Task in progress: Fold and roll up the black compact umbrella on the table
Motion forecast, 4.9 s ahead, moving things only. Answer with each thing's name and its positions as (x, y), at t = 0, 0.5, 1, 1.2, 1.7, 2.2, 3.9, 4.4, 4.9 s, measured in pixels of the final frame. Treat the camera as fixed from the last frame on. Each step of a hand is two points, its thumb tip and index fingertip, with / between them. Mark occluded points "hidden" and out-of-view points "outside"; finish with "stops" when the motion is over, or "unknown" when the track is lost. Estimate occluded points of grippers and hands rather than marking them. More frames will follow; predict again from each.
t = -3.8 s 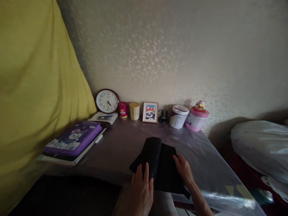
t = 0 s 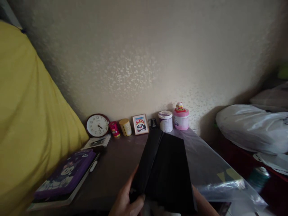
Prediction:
black compact umbrella: (160, 171) (156, 167) (154, 169) (154, 170) (154, 170) (155, 170) (151, 171) stops
left hand: (142, 192)/(138, 167) (145, 184)/(136, 168) (146, 191)/(138, 173) (146, 195)/(139, 175) stops

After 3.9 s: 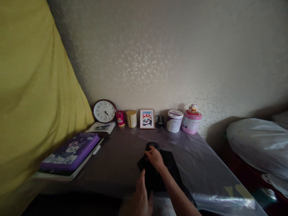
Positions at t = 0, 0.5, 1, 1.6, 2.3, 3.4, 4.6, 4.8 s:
right hand: (147, 152)/(148, 147) (150, 156)/(146, 156) (153, 147)/(150, 145) (154, 148)/(151, 146) (176, 157)/(173, 157) (163, 149)/(162, 152) (149, 150)/(148, 148) (149, 152)/(147, 150)

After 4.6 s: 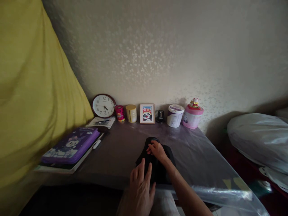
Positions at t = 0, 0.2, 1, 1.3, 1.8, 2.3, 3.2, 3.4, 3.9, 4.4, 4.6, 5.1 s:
left hand: (149, 181)/(150, 164) (150, 180)/(151, 164) (149, 180)/(150, 165) (148, 181)/(150, 165) (150, 179)/(149, 165) (149, 179)/(149, 165) (143, 185)/(148, 164) (143, 186)/(148, 164) (143, 188)/(149, 165) (144, 188)/(144, 167) (144, 188)/(146, 171) (145, 186)/(145, 165)
right hand: (149, 145)/(148, 142) (149, 146)/(147, 144) (153, 144)/(149, 142) (152, 145)/(149, 143) (161, 149)/(155, 145) (173, 152)/(171, 153) (172, 153)/(170, 154) (172, 152)/(169, 155) (161, 147)/(161, 146) (151, 146)/(153, 141) (150, 146)/(151, 141) (150, 150)/(147, 150)

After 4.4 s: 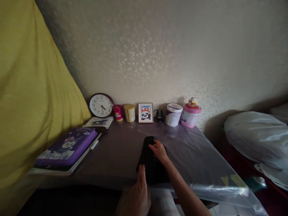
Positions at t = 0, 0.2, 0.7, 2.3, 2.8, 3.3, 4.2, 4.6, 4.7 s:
left hand: (144, 188)/(143, 166) (144, 188)/(145, 171) (144, 186)/(144, 165) (144, 182)/(141, 168) (144, 177)/(141, 167) (143, 181)/(138, 166) stops
right hand: (150, 145)/(152, 140) (149, 145)/(150, 141) (149, 150)/(146, 149) unknown

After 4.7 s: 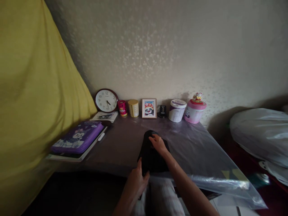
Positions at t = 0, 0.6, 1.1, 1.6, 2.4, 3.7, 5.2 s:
right hand: (150, 138)/(150, 136) (147, 139)/(145, 137) (145, 146)/(142, 147) (148, 134)/(145, 134) (170, 142)/(168, 141) (165, 141)/(164, 144) (141, 152)/(138, 144)

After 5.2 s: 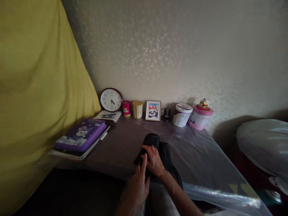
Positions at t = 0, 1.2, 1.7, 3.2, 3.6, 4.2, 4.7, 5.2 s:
left hand: (146, 176)/(144, 156) (145, 176)/(143, 161) (145, 175)/(142, 161) (144, 169)/(139, 158) (143, 170)/(140, 158) (143, 172)/(140, 159) (143, 172)/(141, 159) (144, 176)/(142, 160)
right hand: (143, 156)/(141, 147) (153, 140)/(150, 136) (167, 141)/(165, 139) (168, 150)/(167, 147) (157, 166)/(153, 163) (170, 152)/(169, 151) (164, 147)/(164, 149) (152, 141)/(155, 138)

